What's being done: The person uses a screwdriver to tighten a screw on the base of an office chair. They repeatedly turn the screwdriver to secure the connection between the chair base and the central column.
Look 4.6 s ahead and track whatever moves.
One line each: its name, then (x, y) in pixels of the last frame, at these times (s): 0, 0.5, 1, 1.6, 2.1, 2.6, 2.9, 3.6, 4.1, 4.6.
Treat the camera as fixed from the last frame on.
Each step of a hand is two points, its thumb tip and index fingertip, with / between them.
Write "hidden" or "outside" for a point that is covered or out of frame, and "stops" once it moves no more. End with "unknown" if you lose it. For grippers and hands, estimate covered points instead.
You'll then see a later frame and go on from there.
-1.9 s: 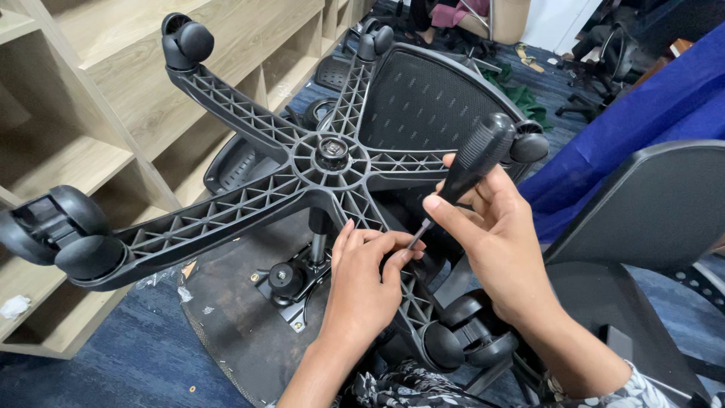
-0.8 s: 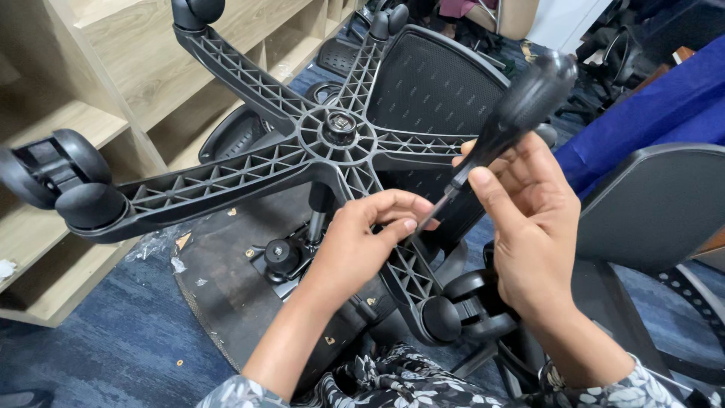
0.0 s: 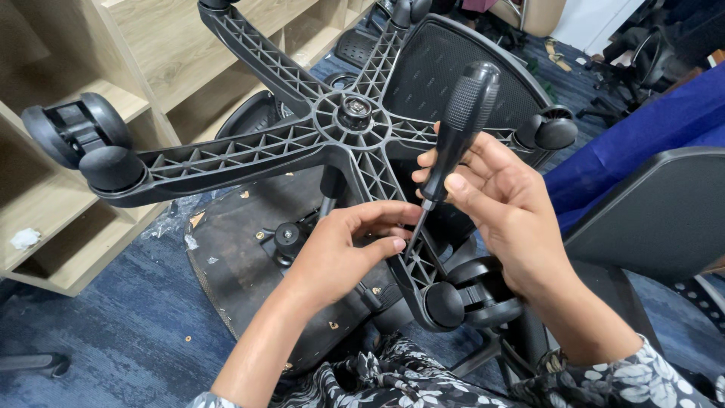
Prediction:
black-handled screwdriver: (450, 151) (458, 155) (472, 165) (480, 166) (462, 159) (458, 160) (461, 160) (477, 171) (481, 170) (472, 167)
left hand: (400, 243)/(421, 211) (416, 257)/(422, 244) (427, 265)/(411, 252) (421, 262)/(427, 254) (406, 245)/(426, 242) (386, 263)/(426, 250) (401, 270)/(429, 256) (420, 273)/(424, 260) (419, 271)/(423, 255) (422, 268)/(424, 250)
right hand: (450, 181)/(441, 131) (439, 195)/(439, 151) (440, 194)/(443, 152) (456, 184)/(459, 129) (471, 174)/(456, 128) (460, 181)/(455, 128) (455, 179)/(445, 132) (456, 189)/(477, 130) (451, 190)/(467, 132) (448, 191)/(455, 146)

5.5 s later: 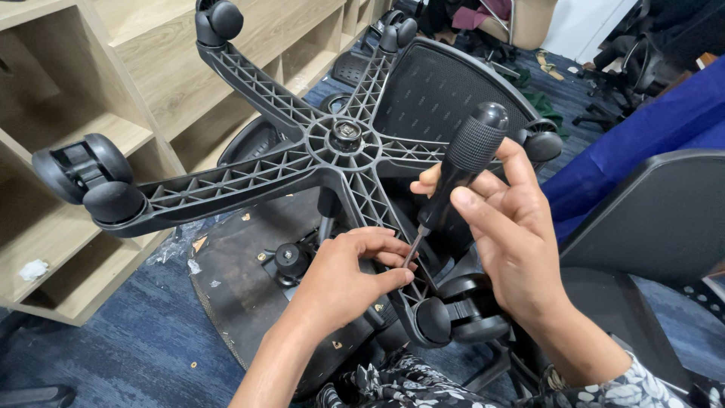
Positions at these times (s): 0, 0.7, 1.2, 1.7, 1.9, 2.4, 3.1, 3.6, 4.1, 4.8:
black-handled screwdriver: (455, 177) (462, 185) (457, 185) (454, 194) (453, 186) (453, 178) (435, 176) (432, 188) (440, 180) (427, 186)
left hand: (406, 282)/(408, 258) (404, 279)/(407, 255) (404, 283)/(406, 256) (408, 281)/(402, 256) (406, 281)/(403, 253) (406, 276)/(405, 253) (416, 284)/(417, 261) (414, 288)/(413, 272) (413, 284)/(415, 266) (418, 287)/(422, 272)
right hand: (462, 194)/(467, 147) (453, 198)/(483, 146) (485, 187)/(497, 115) (460, 189)/(460, 148) (471, 181)/(474, 136) (441, 186)/(467, 147) (442, 193)/(432, 146) (435, 210)/(446, 150) (449, 188)/(456, 131) (452, 181)/(429, 141)

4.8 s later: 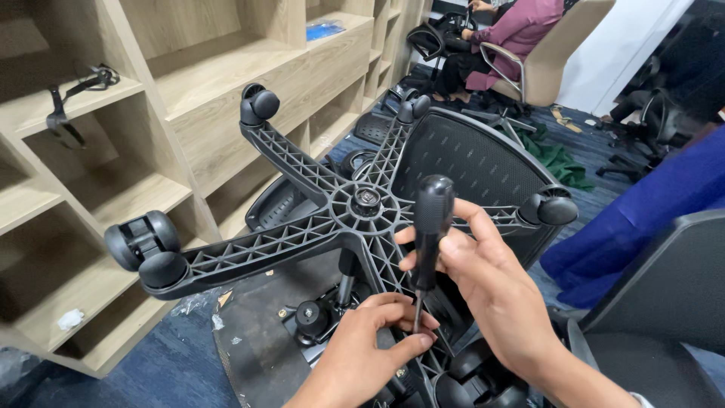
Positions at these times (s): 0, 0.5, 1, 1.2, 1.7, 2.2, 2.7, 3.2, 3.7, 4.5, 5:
black-handled screwdriver: (428, 246) (465, 254) (439, 253) (437, 249) (436, 247) (432, 240) (419, 242) (406, 241) (408, 222) (406, 222) (435, 240)
left hand: (428, 344)/(432, 328) (427, 345)/(423, 336) (431, 350)/(430, 336) (425, 347)/(437, 340) (430, 337)/(438, 334) (456, 352)/(435, 339) (450, 347)/(429, 341) (454, 383)/(438, 335) (451, 382)/(436, 331) (445, 370)/(434, 309) (411, 321)/(429, 314)
right hand: (450, 242)/(430, 204) (429, 261)/(450, 222) (429, 286)/(431, 242) (437, 278)/(424, 242) (426, 276)/(428, 250) (432, 265)/(422, 231) (400, 271)/(403, 240) (403, 272)/(396, 247) (406, 251)/(389, 227) (402, 265)/(397, 232) (409, 276)/(424, 250)

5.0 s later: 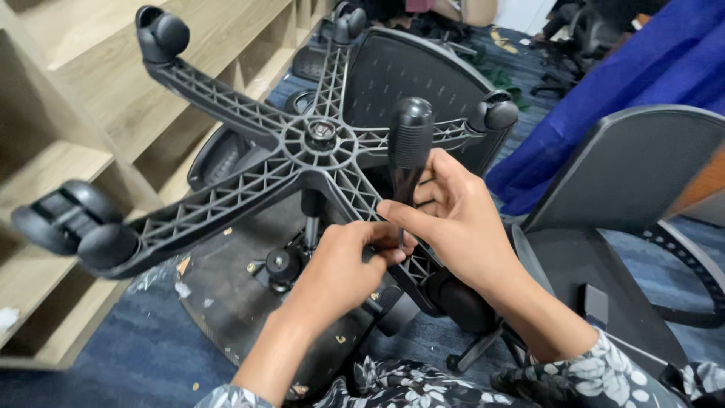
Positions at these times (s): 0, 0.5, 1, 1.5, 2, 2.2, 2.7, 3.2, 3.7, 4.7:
black-handled screwdriver: (407, 170) (428, 163) (435, 167) (451, 178) (422, 166) (418, 162) (437, 172) (443, 172) (427, 172) (454, 181)
left hand: (390, 254)/(405, 245) (403, 255)/(406, 244) (395, 258)/(402, 246) (394, 257)/(396, 246) (392, 258)/(389, 248) (394, 258)/(407, 239) (392, 258)/(402, 247) (398, 255)/(391, 243) (398, 258)/(404, 250) (395, 255)/(409, 247)
right hand: (386, 211)/(396, 182) (395, 198)/(422, 149) (401, 186)/(425, 159) (407, 177)/(432, 169) (402, 186)/(432, 148) (399, 189)/(417, 147) (415, 190)/(439, 132) (415, 180)/(435, 137) (411, 175)/(432, 139) (419, 167)/(442, 141)

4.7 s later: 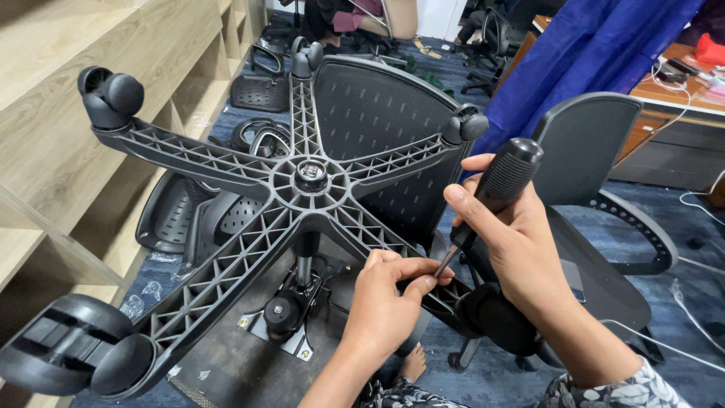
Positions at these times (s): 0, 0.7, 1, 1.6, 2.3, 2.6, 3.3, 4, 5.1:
black-handled screwdriver: (489, 201) (468, 189) (458, 192) (463, 188) (467, 187) (466, 186) (466, 184) (477, 192) (478, 192)
left hand: (433, 282)/(444, 270) (435, 283)/(430, 266) (432, 250)/(444, 235) (441, 255)/(438, 246) (443, 260)/(442, 249) (447, 250)/(455, 236) (447, 254)/(445, 246) (452, 250)/(448, 244) (464, 248)/(472, 232)
right hand: (454, 193)/(466, 165) (456, 196)/(475, 156) (470, 188)/(457, 157) (472, 186)/(472, 159) (460, 193)/(464, 166) (473, 188)/(473, 152) (468, 191)/(485, 154) (455, 196)/(479, 162) (461, 199)/(488, 160)

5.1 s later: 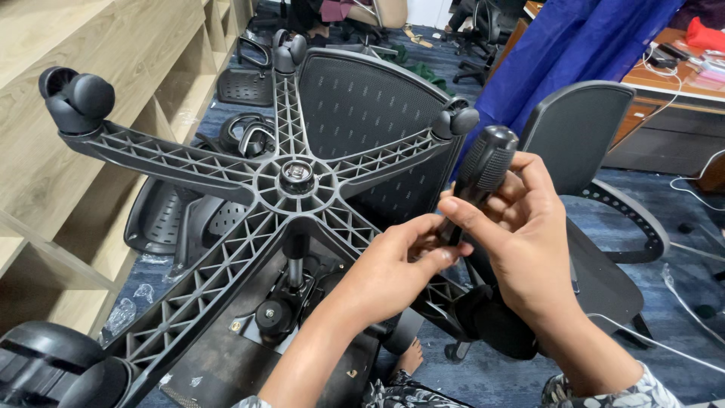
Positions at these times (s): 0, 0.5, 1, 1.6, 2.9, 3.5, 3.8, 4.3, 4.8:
black-handled screwdriver: (470, 193) (465, 192) (460, 187) (457, 182) (467, 190) (468, 194) (465, 190) (466, 188) (456, 185)
left hand: (456, 251)/(464, 232) (453, 254)/(438, 241) (438, 237)/(449, 222) (450, 236)/(454, 213) (474, 246)/(440, 231) (472, 250)/(441, 217) (457, 235)/(461, 201) (467, 237)/(473, 199) (475, 241)/(431, 219)
right hand: (452, 201)/(480, 159) (448, 203)/(468, 164) (459, 198)/(474, 155) (466, 184)/(448, 163) (461, 194)/(471, 153) (466, 192)/(477, 145) (476, 190)/(481, 135) (477, 193)/(504, 125) (462, 205)/(503, 134)

